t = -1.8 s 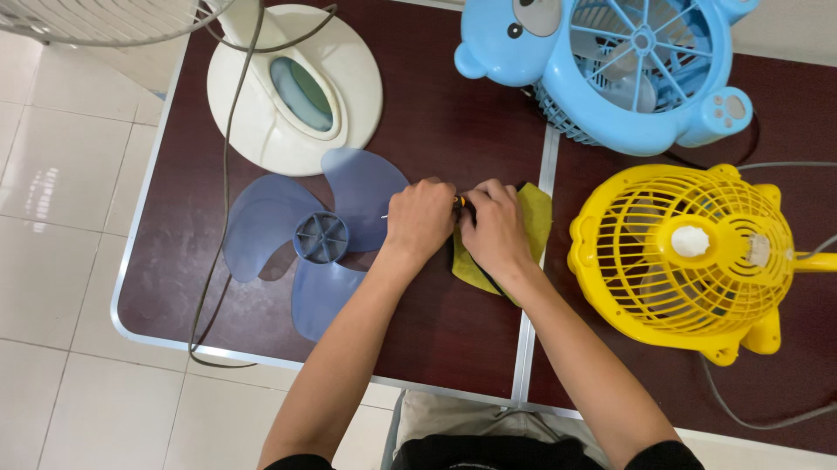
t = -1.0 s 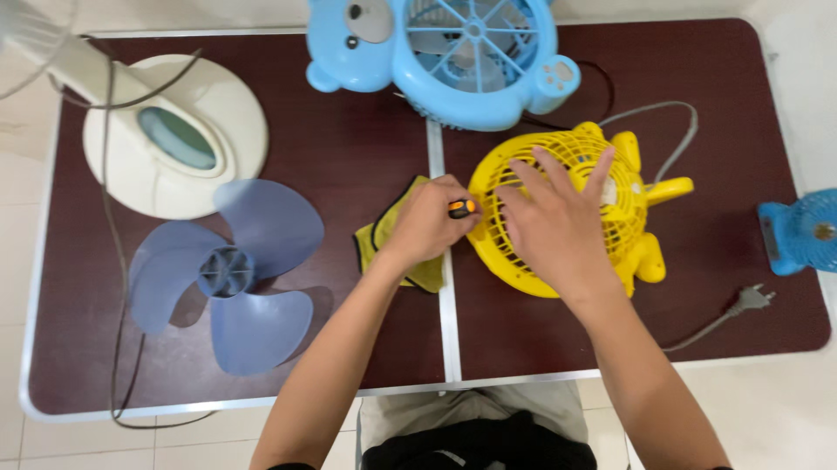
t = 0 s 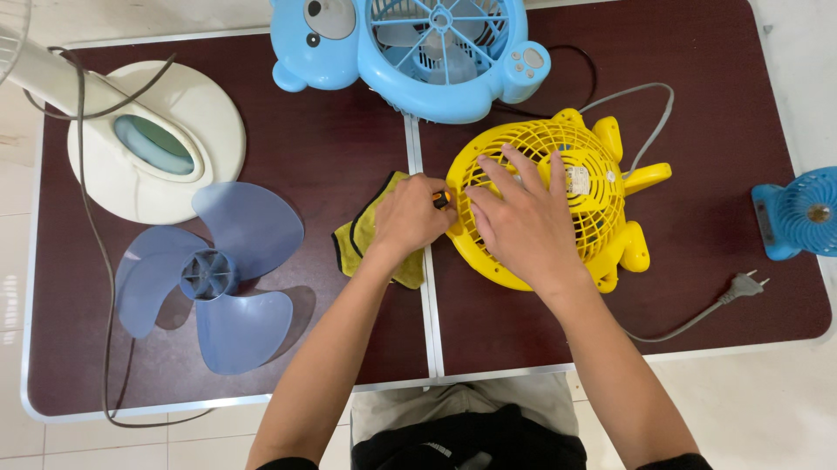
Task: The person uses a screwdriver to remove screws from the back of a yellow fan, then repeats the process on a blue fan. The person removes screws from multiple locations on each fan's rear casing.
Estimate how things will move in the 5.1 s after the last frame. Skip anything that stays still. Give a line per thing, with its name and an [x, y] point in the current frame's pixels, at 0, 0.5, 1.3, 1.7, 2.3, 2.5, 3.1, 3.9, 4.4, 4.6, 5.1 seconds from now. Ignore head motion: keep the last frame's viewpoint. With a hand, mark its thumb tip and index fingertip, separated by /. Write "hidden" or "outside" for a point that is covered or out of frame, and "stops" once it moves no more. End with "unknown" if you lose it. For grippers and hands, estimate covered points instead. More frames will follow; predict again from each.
black and orange screwdriver: [441, 200] [438, 191] [453, 174] [455, 177] [453, 180] [456, 185] [456, 187] [461, 187] [473, 190] [462, 187] [468, 190]
left hand: [451, 215]/[448, 196] [447, 203]/[445, 189] [458, 187]/[456, 153] [461, 189]/[459, 157] [451, 192]/[466, 155] [454, 199]/[457, 154] [456, 197]/[462, 167] [459, 197]/[458, 175] [467, 200]/[456, 186] [462, 198]/[455, 176] [477, 214]/[457, 175]
right hand: [475, 213]/[473, 197] [475, 213]/[471, 196] [468, 177]/[461, 156] [465, 181]/[462, 164] [462, 191]/[459, 171] [461, 185]/[464, 173] [465, 189]/[457, 173] [463, 189]/[455, 171] [449, 194]/[490, 188] [458, 187]/[468, 174] [457, 201]/[482, 184]

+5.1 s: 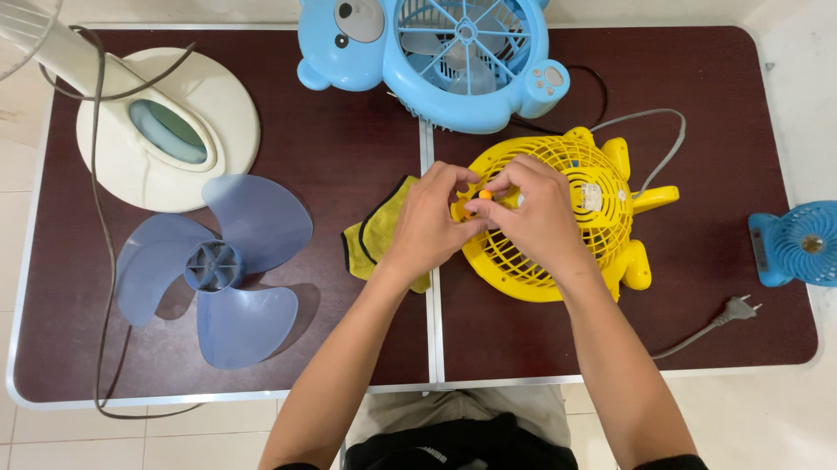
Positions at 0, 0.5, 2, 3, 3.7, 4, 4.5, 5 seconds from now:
black and orange screwdriver: [483, 198] [475, 202] [478, 195] [464, 204] [472, 200] [471, 198] [436, 190] [445, 197]
left hand: [490, 223]/[472, 183] [474, 213]/[476, 187] [476, 206]/[464, 193] [480, 214]/[463, 198] [477, 217]/[469, 197] [471, 214]/[468, 197] [445, 208]/[439, 196] [462, 221]/[448, 214]
right hand: [471, 208]/[496, 194] [480, 203]/[472, 187] [470, 203]/[477, 184] [474, 206]/[463, 193] [466, 203]/[475, 193] [460, 201]/[475, 192] [474, 269]/[482, 211] [481, 270]/[491, 226]

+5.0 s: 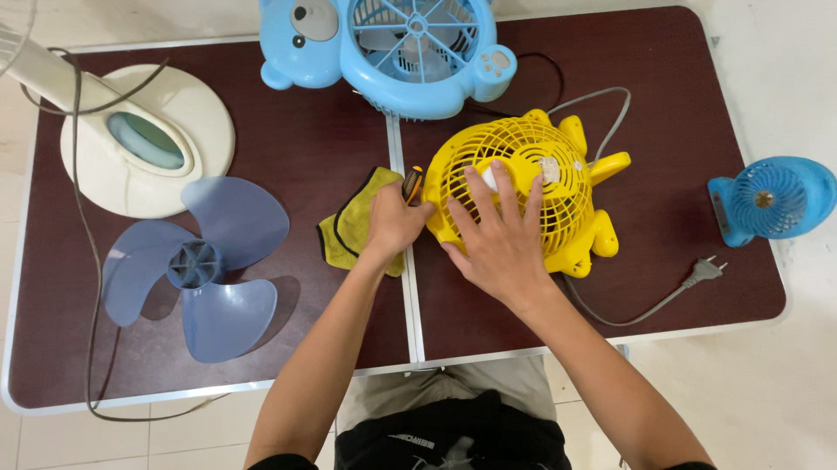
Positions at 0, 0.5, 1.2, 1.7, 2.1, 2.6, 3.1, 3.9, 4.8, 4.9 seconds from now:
black and orange screwdriver: [412, 184] [424, 182] [610, 176] [678, 125] [691, 92] [629, 69] [646, 3] outside [570, 4] [531, 23]
yellow cartoon fan: [513, 193] [540, 196] [695, 187] [746, 162] [758, 133] [739, 98] [759, 8] outside outside outside
left hand: [430, 205]/[417, 201] [457, 205]/[436, 199] [633, 199]/[638, 155] [687, 161]/[732, 78] [703, 130]/[731, 53] [641, 84]/[660, 25] [661, 15]/outside outside [593, 6]/outside [536, 29]/[546, 9]
right hand: [448, 247]/[452, 203] [477, 277]/[491, 202] [659, 232]/[676, 162] [775, 193]/[775, 112] [801, 152]/outside [767, 166]/[807, 136] [798, 66]/outside [832, 15]/outside [596, 23]/outside [546, 52]/[553, 5]

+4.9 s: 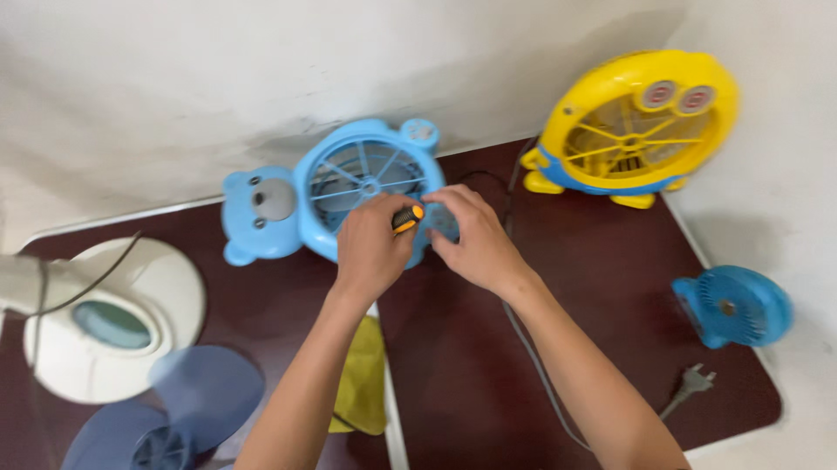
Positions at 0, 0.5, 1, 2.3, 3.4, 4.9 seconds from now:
black and orange screwdriver: [407, 218] [344, 280] [346, 288] [352, 342] [327, 237] [351, 255]
light blue bear-shaped fan: [353, 193] [369, 204] [375, 217] [416, 295] [406, 260] [421, 288]
left hand: [413, 222]/[417, 206] [326, 280]/[350, 248] [327, 290]/[352, 260] [375, 332]/[361, 283] [346, 229]/[341, 203] [366, 244]/[371, 237]
right hand: [429, 235]/[425, 200] [409, 287]/[384, 248] [419, 293]/[392, 259] [398, 280]/[388, 245] [452, 351]/[458, 245] [462, 247]/[473, 230]

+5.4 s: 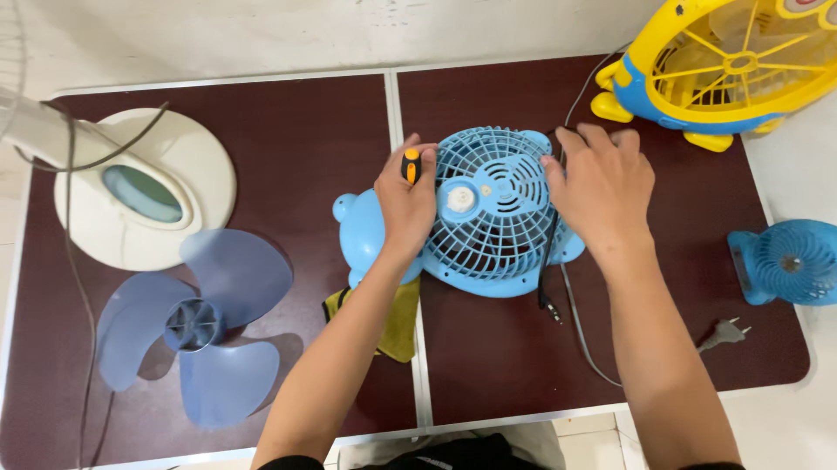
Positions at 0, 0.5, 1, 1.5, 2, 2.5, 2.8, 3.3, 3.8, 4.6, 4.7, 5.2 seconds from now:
black and orange screwdriver: [411, 166] [366, 235] [369, 268] [371, 266] [372, 272] [369, 271] [373, 268] [370, 269] stops
light blue bear-shaped fan: [473, 213] [491, 221] stops
left hand: [432, 143]/[435, 142] [396, 234]/[378, 228] [375, 286]/[370, 263] [377, 281]/[371, 258] [368, 286]/[371, 265] [375, 289]/[359, 272] [372, 284]/[372, 259] [385, 279]/[362, 269] [373, 289]/[364, 268] [378, 280]/[362, 268] [383, 279]/[358, 269] [381, 289]/[370, 271]
right hand: [546, 160]/[561, 129] [378, 259]/[368, 212] [377, 275]/[373, 254] [378, 275]/[375, 258] [371, 291]/[378, 259] [370, 277]/[362, 266] [375, 273]/[362, 262] [367, 275]/[362, 259] [373, 278]/[361, 257] [365, 282]/[374, 261] [367, 280]/[371, 261] [382, 276]/[372, 255]

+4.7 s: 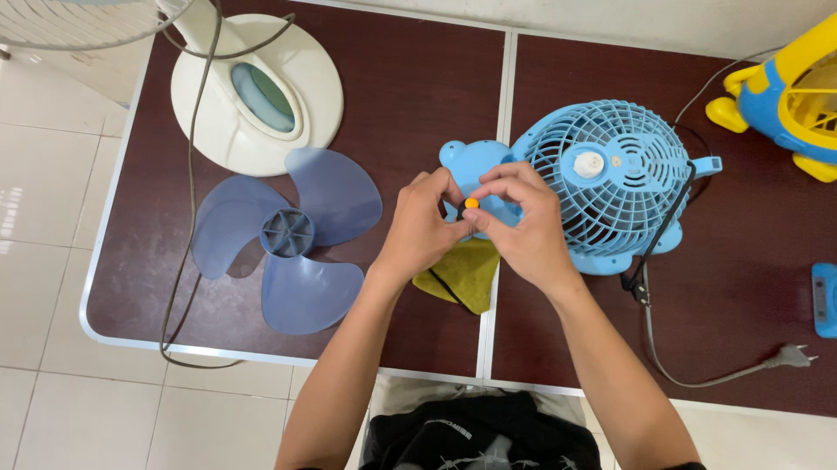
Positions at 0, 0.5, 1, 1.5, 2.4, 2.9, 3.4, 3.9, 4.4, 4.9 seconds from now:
black and orange screwdriver: [468, 208] [468, 211] [465, 212] [469, 208] [473, 207] [469, 206] [470, 207] [474, 205] [459, 192] [456, 194]
left hand: [477, 218]/[455, 203] [473, 227]/[467, 208] [473, 229]/[474, 187] [475, 219]/[458, 200] [468, 224]/[477, 192] [471, 221]/[471, 193] [471, 218]/[466, 193] [472, 219]/[467, 194] [462, 209]/[463, 186] [458, 210]/[458, 189]
right hand: [467, 214]/[474, 197] [483, 213]/[478, 190] [475, 215]/[463, 202] [465, 217]/[477, 198] [483, 215]/[465, 195] [470, 217]/[478, 197] [466, 217]/[477, 193] [469, 214]/[476, 190] [482, 220]/[475, 199] [459, 230]/[460, 217]

